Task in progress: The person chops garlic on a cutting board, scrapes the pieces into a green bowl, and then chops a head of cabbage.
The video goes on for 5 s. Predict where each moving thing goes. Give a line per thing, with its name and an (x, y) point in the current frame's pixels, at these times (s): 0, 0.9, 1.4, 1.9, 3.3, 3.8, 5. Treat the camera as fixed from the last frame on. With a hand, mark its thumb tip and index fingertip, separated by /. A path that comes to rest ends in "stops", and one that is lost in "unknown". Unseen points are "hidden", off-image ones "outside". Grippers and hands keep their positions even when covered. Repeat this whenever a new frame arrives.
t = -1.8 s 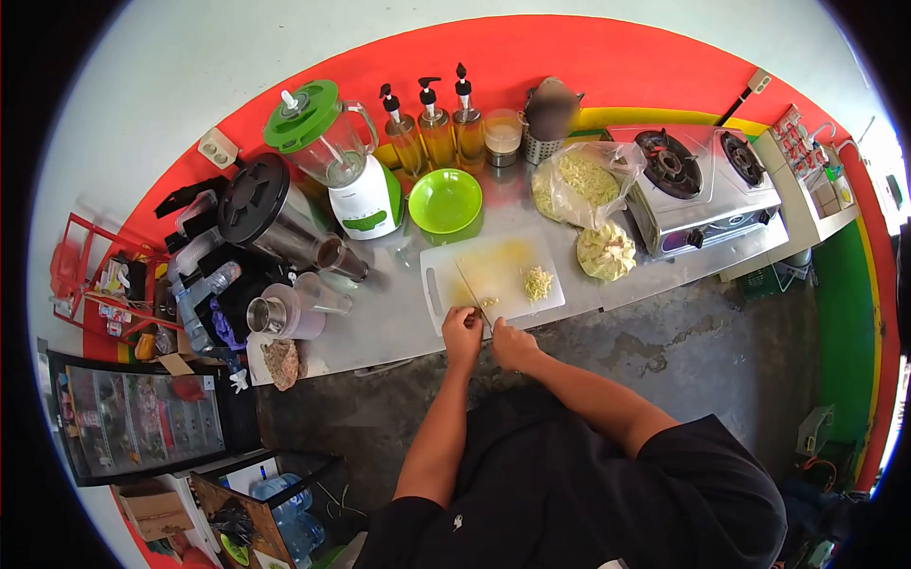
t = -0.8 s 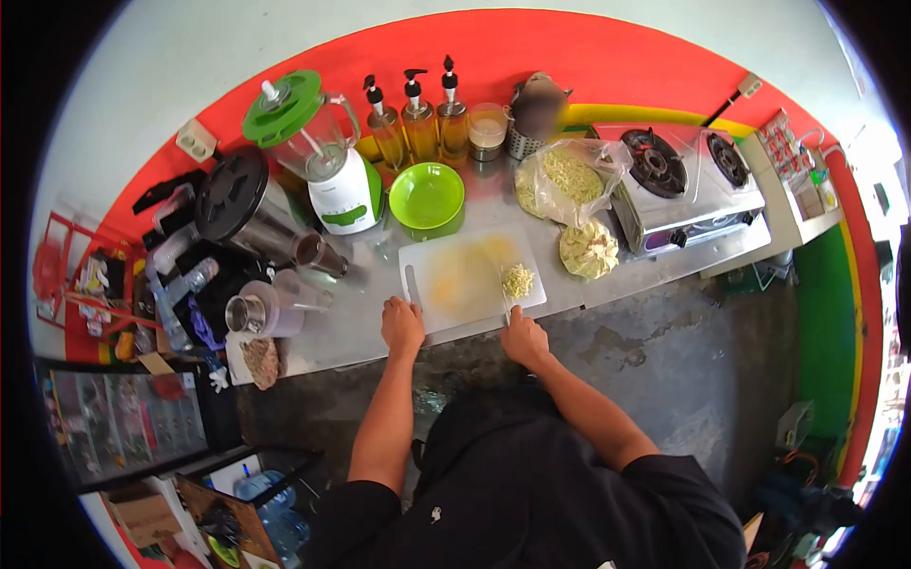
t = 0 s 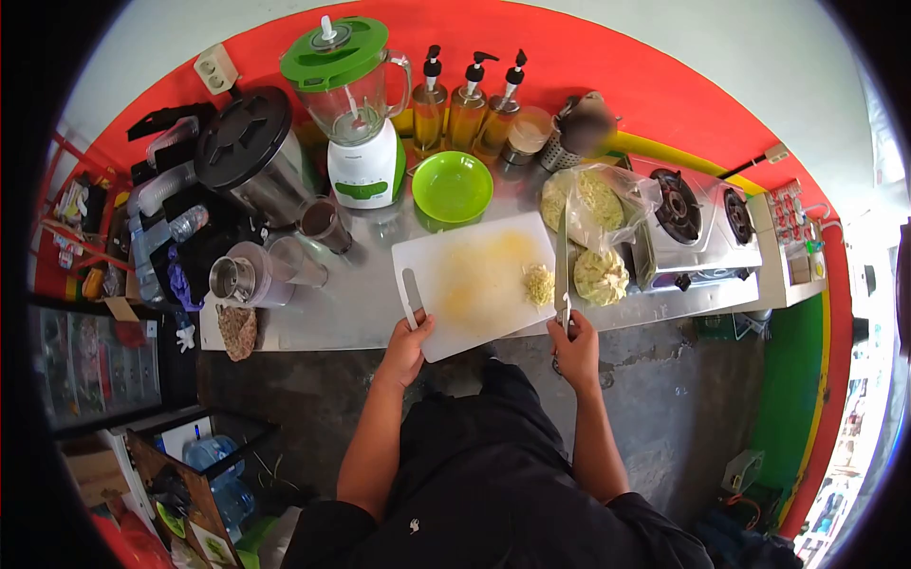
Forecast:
white plastic cutting board: (477, 284) (405, 244) (417, 244) (434, 244) (441, 259) (439, 266) (481, 300)
kitchen knife: (562, 270) (466, 221) (494, 199) (499, 191) (474, 207) (481, 204) (544, 274)
pile of chopped garlic: (537, 283) (432, 207) (449, 191) stops
left hand: (432, 311)/(443, 302) (433, 296)/(390, 269) (449, 289)/(413, 272) (460, 287)/(430, 276) (468, 300)/(438, 290) (462, 304)/(432, 293) (442, 319)/(444, 307)
right hand: (550, 320)/(555, 322) (518, 233)/(508, 219) (508, 205)/(501, 192) (509, 199)/(504, 187) (511, 206)/(504, 206) (517, 201)/(510, 200) (550, 318)/(559, 297)

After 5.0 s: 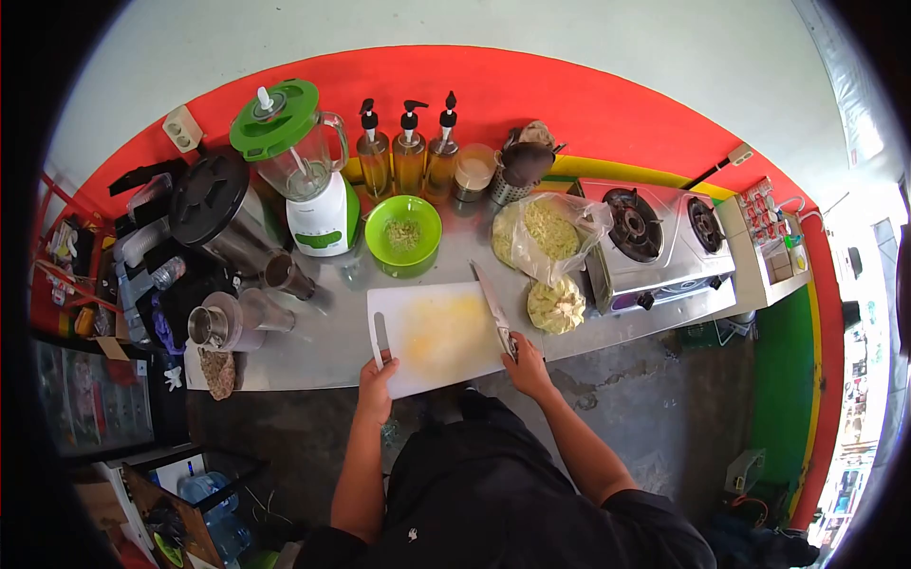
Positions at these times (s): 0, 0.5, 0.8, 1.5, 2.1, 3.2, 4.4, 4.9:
kitchen knife: (494, 309) (492, 307) (497, 311) (497, 311) (497, 311) (493, 311) (468, 327) (462, 321)
head of cabbage: (555, 304) (555, 304) (555, 304) (562, 311) (465, 317) (443, 319) (447, 310) (450, 315)
left hand: (396, 359)/(398, 347) (381, 355)/(365, 335) (434, 322)/(434, 312) (540, 318)/(530, 286) (477, 334)/(442, 299) (454, 311)/(426, 284) (436, 280)/(418, 275) (443, 293)/(423, 281)
right hand: (504, 350)/(512, 329) (494, 354)/(504, 330) (540, 336)/(546, 332) (576, 318)/(580, 306) (485, 321)/(473, 325) (501, 339)/(506, 335) (476, 356)/(488, 353) (471, 338)/(484, 338)

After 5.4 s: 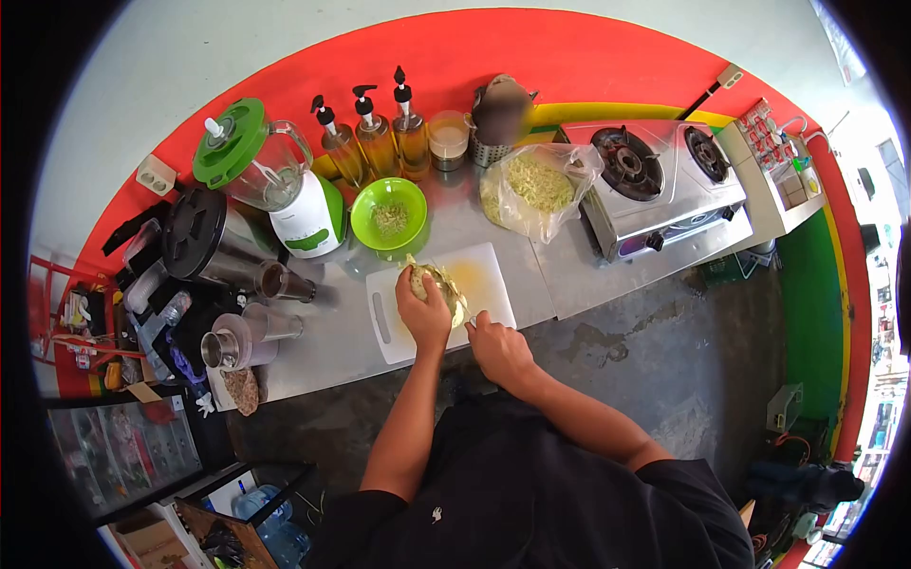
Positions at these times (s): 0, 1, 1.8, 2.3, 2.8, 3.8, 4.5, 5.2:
kitchen knife: (458, 309) (460, 292) (460, 283) (460, 295) (458, 287) (506, 249) (476, 255) (595, 243)
head of cabbage: (437, 294) (435, 288) (444, 283) (437, 287) (434, 286) (462, 271) (427, 298) (551, 268)
left hand: (425, 271)/(410, 264) (434, 264)/(417, 257) (444, 266)/(427, 256) (435, 263)/(420, 256) (429, 264)/(415, 256) (435, 252)/(438, 243) (403, 282)/(400, 270) (548, 250)/(539, 237)
right hand: (467, 326)/(485, 328) (470, 325)/(485, 329) (473, 315)/(482, 315) (474, 332)/(481, 323) (474, 318)/(484, 315) (502, 299)/(515, 272) (483, 292)/(495, 280) (582, 268)/(579, 275)

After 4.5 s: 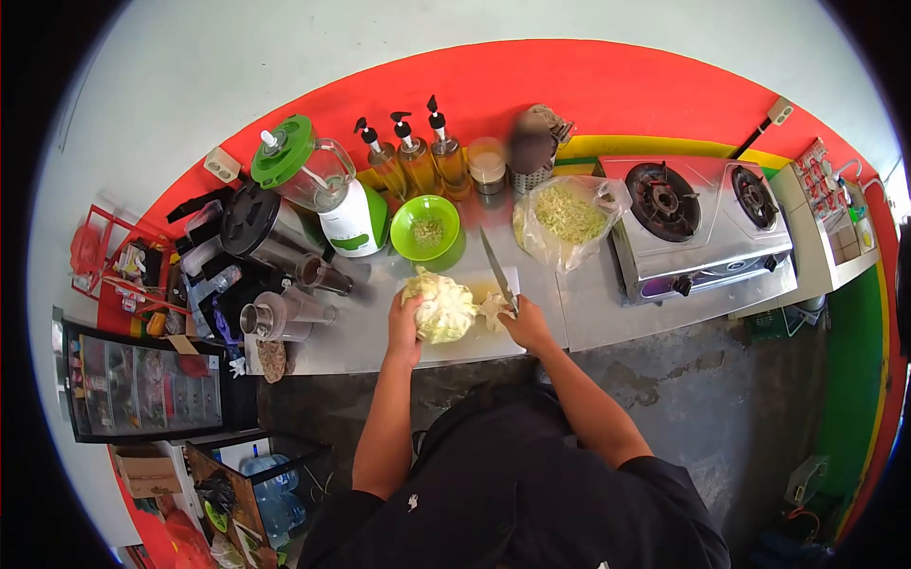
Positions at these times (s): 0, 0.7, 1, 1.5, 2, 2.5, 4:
kitchen knife: (500, 277) (617, 281) (630, 281) (536, 295) (517, 328) (488, 328) (480, 336)
head of cabbage: (438, 309) (567, 299) (559, 302) stops
small chunk of cabbage leaves: (492, 309) (492, 309) (492, 309) (492, 309) (473, 311) (451, 336) (457, 340)
left hand: (417, 291)/(420, 280) (564, 281)/(560, 268) (518, 291)/(523, 275) (474, 341)/(472, 327) (473, 319)/(470, 296) (466, 346)/(466, 327) (470, 348)/(467, 330)
right hand: (498, 312)/(513, 303) (597, 303)/(594, 310) (606, 301)/(603, 308) (531, 317)/(542, 321) (515, 362)/(523, 359) (489, 364)/(502, 364) (482, 361)/(495, 357)

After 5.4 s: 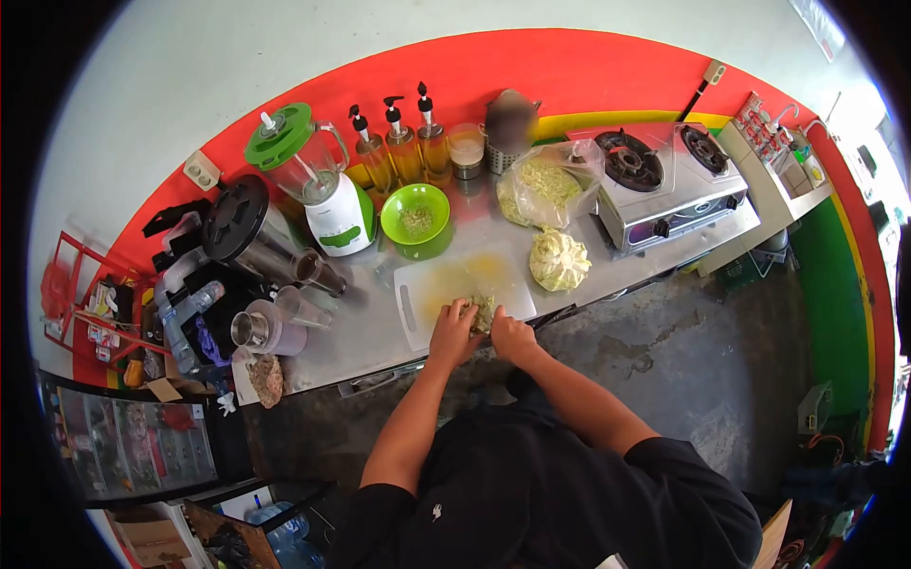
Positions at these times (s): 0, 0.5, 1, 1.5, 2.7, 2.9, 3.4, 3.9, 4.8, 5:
small chunk of cabbage leaves: (480, 312) (461, 302) (454, 308) (461, 307) stops
left hand: (479, 329)/(476, 303) (457, 296)/(449, 289) (465, 310)/(457, 297) (472, 315)/(470, 307) stops

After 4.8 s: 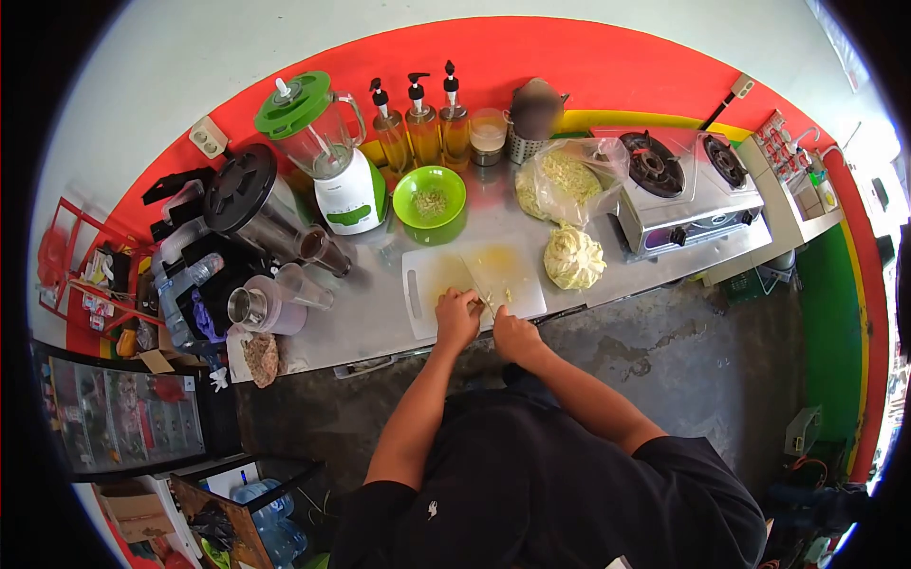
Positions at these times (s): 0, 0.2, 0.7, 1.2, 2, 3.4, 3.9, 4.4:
kitchen knife: (485, 299) (483, 293) (481, 293) (484, 293) (503, 283) (492, 289) stops
right hand: (501, 328)/(505, 318) (503, 323)/(506, 312) (502, 325)/(506, 315) (506, 325)/(511, 316) (517, 318)/(525, 311) (506, 327)/(513, 318) stops

